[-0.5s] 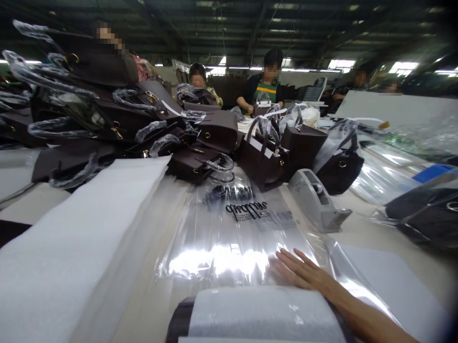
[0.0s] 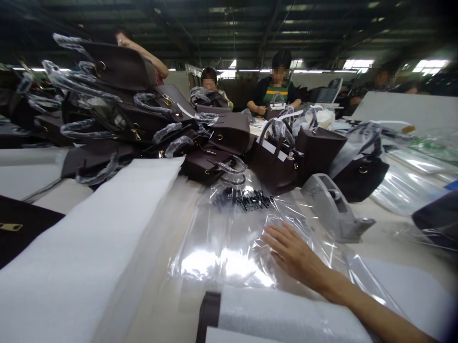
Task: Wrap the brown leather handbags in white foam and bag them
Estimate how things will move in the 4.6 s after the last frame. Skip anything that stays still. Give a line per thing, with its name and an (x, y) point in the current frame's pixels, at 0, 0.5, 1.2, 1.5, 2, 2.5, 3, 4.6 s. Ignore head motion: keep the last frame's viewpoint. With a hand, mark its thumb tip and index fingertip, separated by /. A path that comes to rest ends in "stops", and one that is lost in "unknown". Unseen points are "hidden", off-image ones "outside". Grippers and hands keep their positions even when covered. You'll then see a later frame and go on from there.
clear plastic bag with black logo: (240, 238) (242, 239) (252, 238) (260, 240) (269, 239) (266, 236) (259, 244) (268, 255)
right hand: (272, 251)/(260, 238) (261, 229)/(263, 242) (288, 250)/(287, 254) (294, 247)/(298, 255) (283, 255)/(299, 251) (277, 238)/(279, 244) (284, 257)/(289, 255) (319, 272)/(316, 257)

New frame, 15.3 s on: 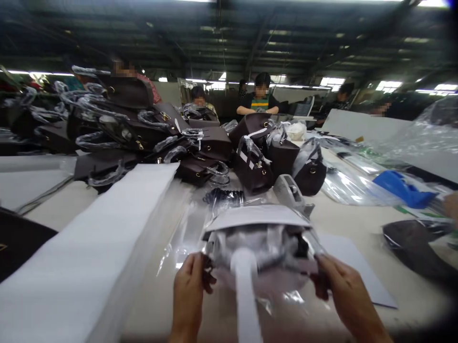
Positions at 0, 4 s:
brown leather handbag wrapped in white foam: (259, 255) (249, 236)
clear plastic bag with black logo: (259, 267) (245, 238)
left hand: (201, 253)/(209, 265) (189, 173)/(191, 183)
right hand: (315, 256)/(317, 282) (254, 194)/(251, 196)

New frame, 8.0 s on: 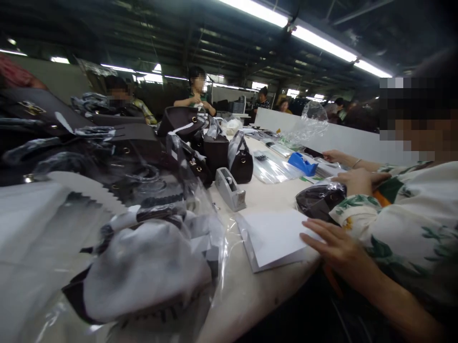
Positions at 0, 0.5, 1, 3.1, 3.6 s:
brown leather handbag wrapped in white foam: hidden hidden hidden (104, 284) (170, 185)
clear plastic bag with black logo: hidden hidden hidden (113, 266) (165, 180)
white paper sheet: (276, 235) (235, 240) hidden hidden (137, 208)

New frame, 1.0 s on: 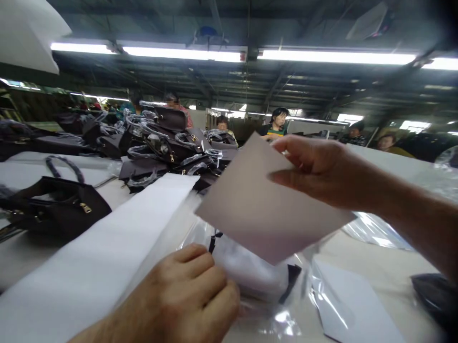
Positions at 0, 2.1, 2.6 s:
brown leather handbag wrapped in white foam: (254, 270) (262, 240) (304, 202)
clear plastic bag with black logo: (254, 286) (264, 233) (301, 197)
white paper sheet: (270, 202) hidden (288, 208)
left hand: (232, 292)/(221, 314) (261, 200)/(255, 208) unknown
right hand: (281, 175)/(269, 157) (272, 219)/(268, 194) (324, 159)/(327, 165)

